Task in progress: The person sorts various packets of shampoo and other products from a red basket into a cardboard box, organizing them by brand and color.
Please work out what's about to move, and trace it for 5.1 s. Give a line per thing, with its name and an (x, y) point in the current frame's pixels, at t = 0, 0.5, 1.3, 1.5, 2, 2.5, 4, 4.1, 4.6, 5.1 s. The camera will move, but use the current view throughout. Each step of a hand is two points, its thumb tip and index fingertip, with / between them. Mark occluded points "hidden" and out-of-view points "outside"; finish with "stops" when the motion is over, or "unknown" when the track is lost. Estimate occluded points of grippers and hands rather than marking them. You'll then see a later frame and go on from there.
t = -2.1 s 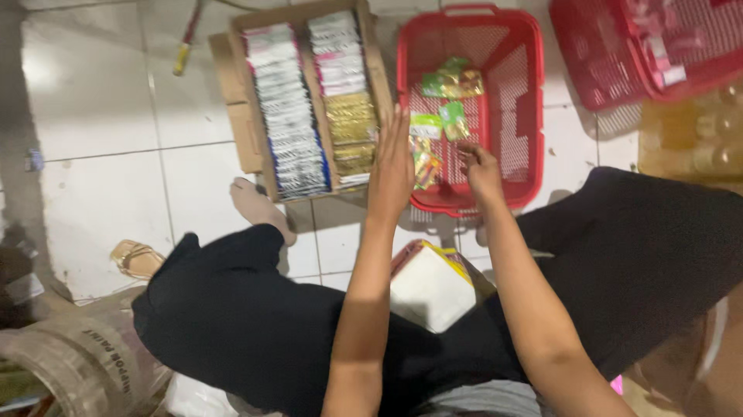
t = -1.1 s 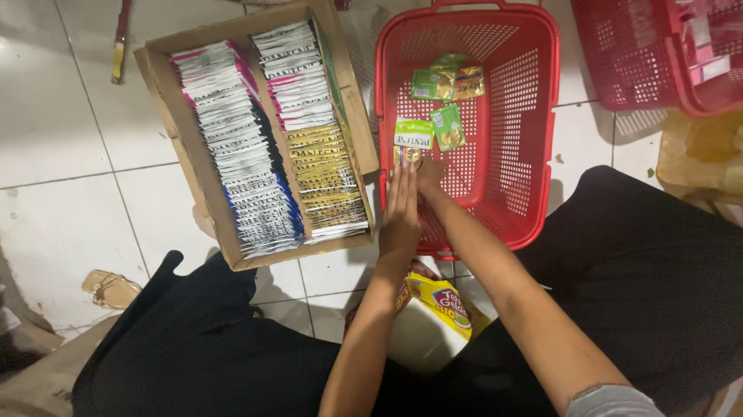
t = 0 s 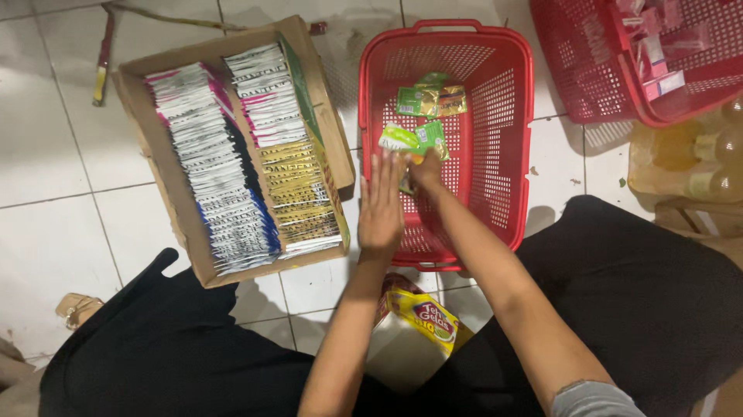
bunch of green and yellow Rejoice sachets: (430, 130) (433, 129) (414, 113) (412, 120) (410, 126) (410, 114) (465, 132) (479, 156) (414, 254) (399, 214)
white and green Pantene sachet: (398, 139) (402, 131) (388, 145) (388, 145) (388, 145) (391, 153) (388, 257) stops
left hand: (392, 202)/(391, 156) (389, 192)/(391, 158) (397, 197)/(393, 163) (398, 194)/(393, 161) (393, 196)/(390, 165) (397, 195)/(397, 167) (385, 152)/(351, 122) (377, 135)/(344, 100) (350, 152)/(366, 122) (356, 157)/(366, 129)
right hand: (404, 157)/(415, 151) (429, 145)/(450, 136) (413, 134)/(427, 97) (412, 149)/(435, 103) (410, 153)/(438, 127) (416, 131)/(434, 108) (466, 100)/(470, 73) (480, 108)/(472, 77) (412, 154)/(406, 123) (426, 130)/(425, 105)

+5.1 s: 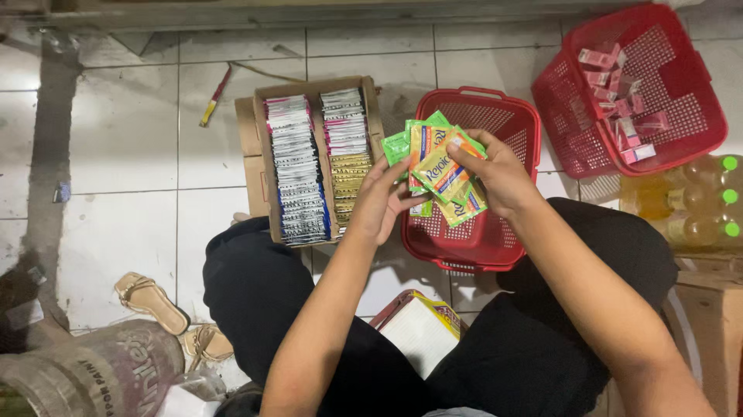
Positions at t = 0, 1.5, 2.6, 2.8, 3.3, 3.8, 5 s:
bunch of green and yellow Rejoice sachets: (438, 166) (406, 147) (415, 153) (416, 152) (420, 148) (430, 146) (406, 149)
left hand: (403, 163)/(410, 149) (390, 154)/(385, 139) (397, 160)/(384, 141) (385, 157)/(379, 141) (417, 170)/(386, 144) (389, 157)/(382, 149) (392, 158)/(380, 146)
right hand: (452, 148)/(451, 137) (453, 183)/(441, 172) (442, 173)/(441, 154) (449, 169)/(445, 153) (451, 157)/(447, 141) (476, 143)/(474, 123) (454, 176)/(451, 160)

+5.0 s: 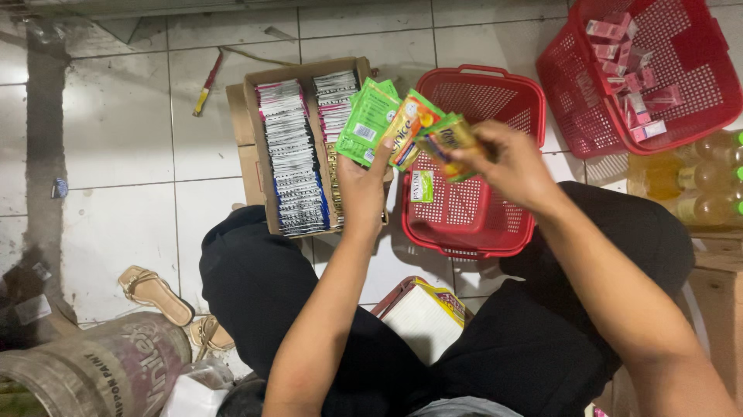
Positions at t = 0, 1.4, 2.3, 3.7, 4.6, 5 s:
bunch of green and yellow Rejoice sachets: (404, 132) (437, 133) (431, 143) (419, 166) (415, 146) (424, 152)
left hand: (389, 142)/(377, 129) (408, 147)/(404, 121) (341, 131)/(414, 118) (409, 153)/(433, 157) (353, 122)/(403, 109) (365, 128)/(401, 138)
right hand: (455, 159)/(451, 142) (462, 150)/(449, 131) (480, 144)/(475, 119) (467, 160)/(459, 135) (447, 142)/(432, 128) (453, 159)/(443, 144)

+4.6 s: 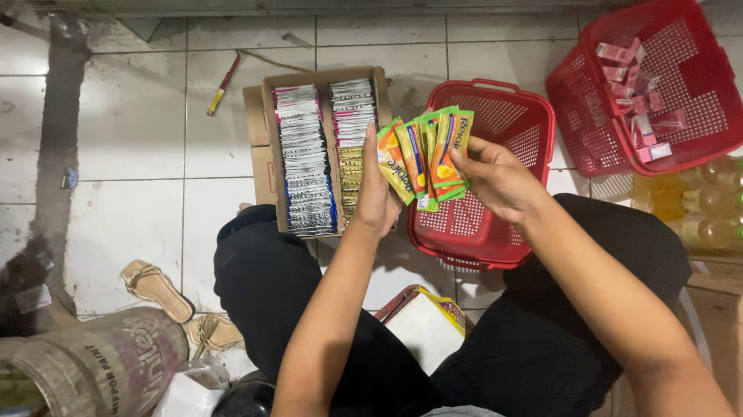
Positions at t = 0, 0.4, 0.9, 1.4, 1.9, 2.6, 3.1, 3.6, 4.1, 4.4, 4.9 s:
bunch of green and yellow Rejoice sachets: (425, 156) (434, 163) (423, 201) (431, 153) (424, 149) (418, 163) (432, 178) (445, 176) (438, 182) stops
left hand: (367, 131)/(415, 120) (378, 137)/(411, 149) (407, 152)/(442, 192) (378, 143)/(413, 132) (386, 144)/(407, 136) (432, 161)/(435, 144) (428, 160)/(447, 161) (428, 159)/(456, 156) (447, 179)/(453, 163) (441, 168)/(450, 157) (437, 166)/(447, 155)
right hand: (457, 154)/(442, 140) (462, 169)/(453, 156) (455, 196)/(438, 183) (443, 152)/(442, 143) (427, 149)/(430, 131) (417, 207)/(424, 124) (429, 227)/(448, 103) (441, 228)/(457, 103) (430, 234)/(447, 117) (430, 229)/(448, 108) (428, 228)/(446, 111)

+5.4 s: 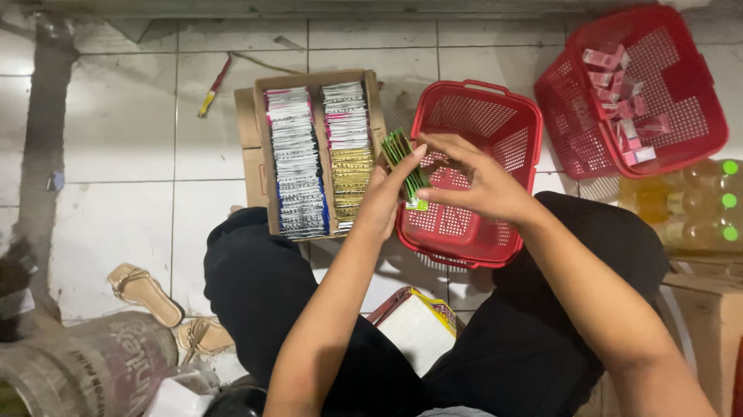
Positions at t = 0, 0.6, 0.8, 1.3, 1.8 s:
bunch of green and yellow Rejoice sachets: (405, 166) (410, 172) (414, 171) (395, 163) (400, 144)
left hand: (418, 153)/(416, 140) (376, 143)/(414, 148) (368, 151)/(414, 154) (324, 170)/(337, 161) (350, 199)/(340, 174)
right hand: (421, 203)/(417, 130) (416, 179)/(413, 157) (414, 173)/(414, 156) (393, 171)/(399, 152) (398, 150)/(401, 127)

